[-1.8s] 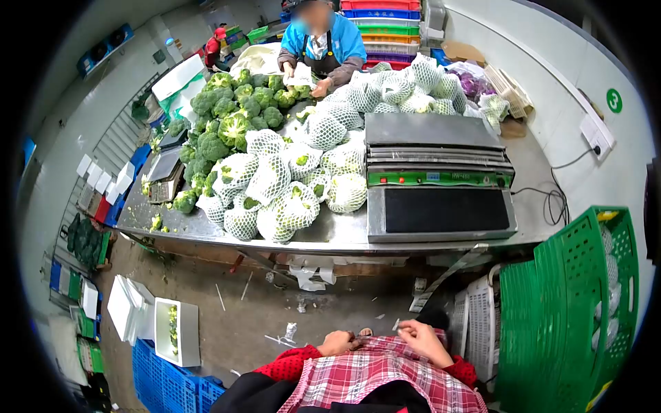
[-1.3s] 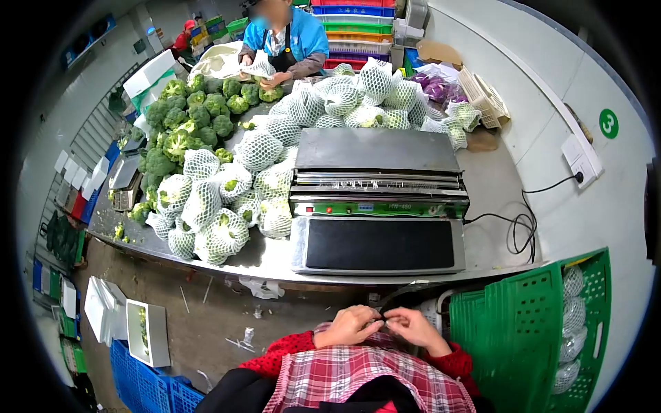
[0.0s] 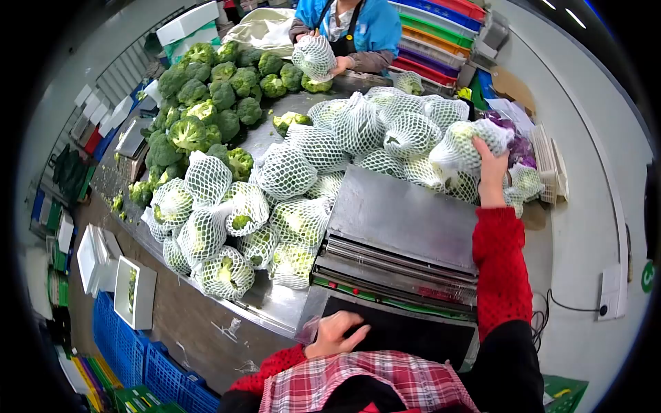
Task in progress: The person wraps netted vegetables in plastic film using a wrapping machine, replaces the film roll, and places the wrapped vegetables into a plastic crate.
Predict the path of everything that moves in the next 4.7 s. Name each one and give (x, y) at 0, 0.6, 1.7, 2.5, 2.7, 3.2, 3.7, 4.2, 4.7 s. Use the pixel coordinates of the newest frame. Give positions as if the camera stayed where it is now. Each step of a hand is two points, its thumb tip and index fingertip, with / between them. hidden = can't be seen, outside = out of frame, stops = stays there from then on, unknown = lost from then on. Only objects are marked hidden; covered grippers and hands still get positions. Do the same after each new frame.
broccoli in white foam net: (470, 145) (427, 236) (457, 233) (449, 258) (444, 313) (402, 335) (371, 361) outside outside
left hand: (368, 327)/(363, 322) (422, 233)/(413, 208) (377, 308)/(363, 328) (415, 258)/(430, 242) (412, 314)/(420, 293) (347, 332)/(363, 336) (339, 360)/(330, 361) outside/(423, 405) outside
right hand: (476, 138)/(488, 134) (473, 228)/(467, 225) (510, 316)/(508, 332) (480, 270)/(480, 248) (476, 321)/(477, 301) (441, 355)/(433, 347) (403, 371)/(401, 375) (373, 389)/(372, 386) outside

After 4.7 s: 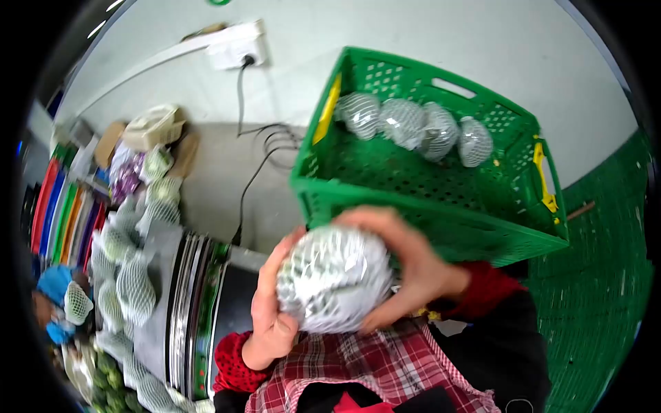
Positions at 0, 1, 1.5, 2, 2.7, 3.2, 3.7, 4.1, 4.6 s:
broccoli in white foam net: (335, 279) (453, 168) stops
broccoli in white foam net: (135, 291) (135, 291) (135, 291) (131, 309) (151, 306) (151, 306) (148, 306) (150, 315) (220, 346)

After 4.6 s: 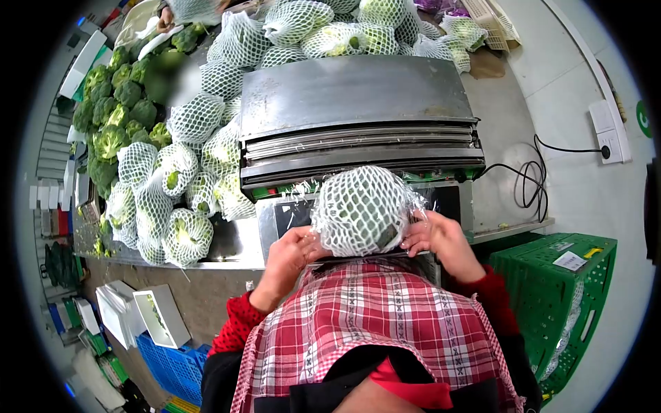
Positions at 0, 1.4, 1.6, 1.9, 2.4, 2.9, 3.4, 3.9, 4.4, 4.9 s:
broccoli in white foam net: (362, 211) (556, 311) (583, 288) (573, 292) hidden hidden hidden hidden hidden hidden
metal lid of wrapping machine: (354, 91) (354, 91) (354, 91) (354, 91) (350, 91) (343, 87) (352, 57) (334, 81) stops
left hand: (305, 237)/(314, 231) (540, 347)/(557, 280) (505, 275)/(506, 264) (475, 266)/(474, 251) (245, 156)/(227, 151) (239, 131)/(223, 149) (292, 89)/(276, 87) (287, 155)/(296, 166) (344, 266)/(344, 246) (284, 257)/(277, 264)
right hand: (423, 219)/(408, 219) (560, 355)/(584, 302) (592, 309)/(588, 296) (561, 298)/(561, 292) (464, 126)/(473, 113) (482, 114)/(490, 123) (411, 75)/(418, 66) (450, 150)/(442, 156) (362, 256)/(342, 247) (310, 2)/(328, 5)

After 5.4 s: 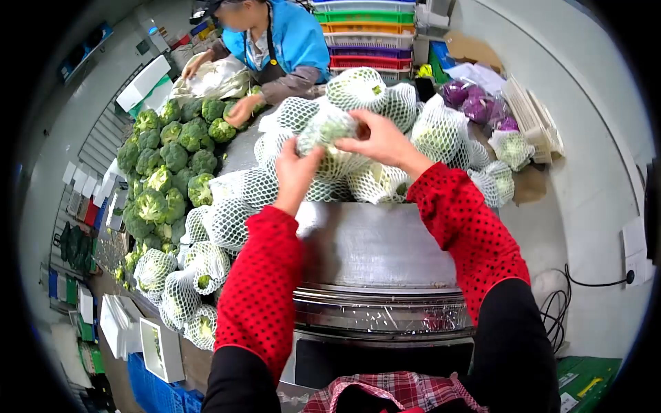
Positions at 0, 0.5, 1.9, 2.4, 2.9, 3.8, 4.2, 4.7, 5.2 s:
broccoli in white foam net: (328, 134) (377, 255) (385, 250) (372, 364) (357, 406) outside outside hidden hidden
broccoli in white foam net: (439, 132) (439, 132) (439, 132) (439, 132) (439, 132) (439, 132) (439, 132) (439, 132) (454, 133)
left hand: (326, 154)/(308, 138) (353, 267)/(349, 273) (349, 257)/(356, 236) (325, 386)/(330, 369) (295, 396)/(293, 406) unknown
right hand: (340, 144)/(350, 118) (384, 220)/(388, 202) (424, 265)/(415, 236) (408, 388)/(402, 375) (435, 398)/(427, 408) unknown

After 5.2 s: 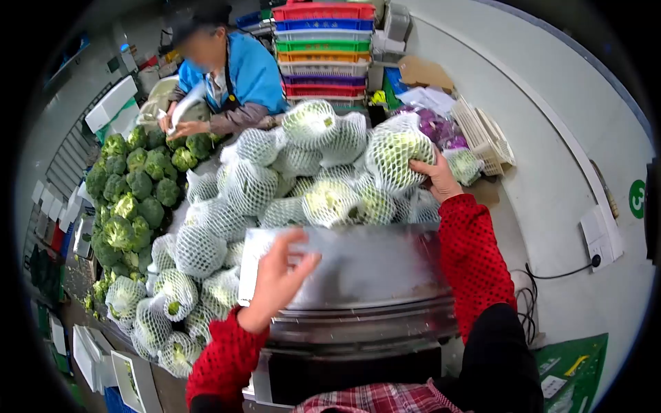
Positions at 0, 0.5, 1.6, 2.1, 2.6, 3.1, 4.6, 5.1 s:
broccoli in white foam net: (400, 157) (331, 277) (334, 277) (340, 384) outside outside hidden hidden
left hand: (316, 260)/(301, 236) (281, 299)/(266, 290) (301, 279)/(311, 260) (307, 400)/(316, 393) outside outside (309, 389)/(307, 377) (318, 197)/(302, 201)
right hand: (408, 165)/(411, 144) (406, 287)/(416, 270) (376, 278)/(359, 251) (386, 396)/(378, 385) (415, 401)/(412, 409) outside (337, 223)/(346, 193) (333, 184)/(340, 169)

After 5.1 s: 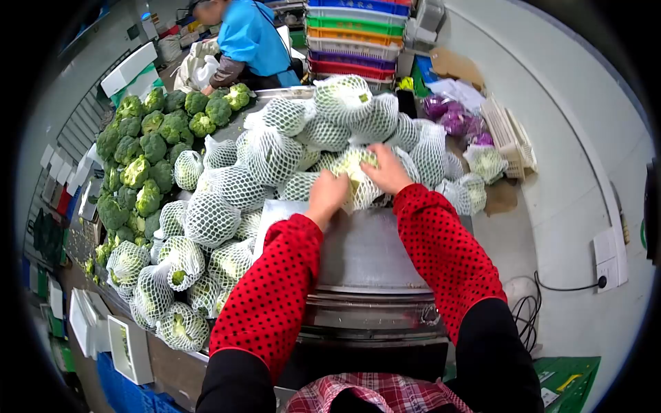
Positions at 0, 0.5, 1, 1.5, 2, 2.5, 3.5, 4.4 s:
broccoli in white foam net: (356, 178) (375, 261) (374, 274) (376, 261) (367, 366) (352, 368) outside hidden
left hand: (345, 174)/(327, 177) (339, 246)/(333, 246) (283, 345)/(276, 360) (331, 257)/(352, 241) (329, 378)/(338, 343) (278, 380)/(287, 390) outside (418, 408)/(419, 398)
right hand: (362, 163)/(370, 149) (407, 233)/(409, 224) (450, 345)/(451, 357) (415, 250)/(408, 241) (402, 372)/(397, 346) (417, 376)/(409, 379) outside (542, 412)/(553, 401)

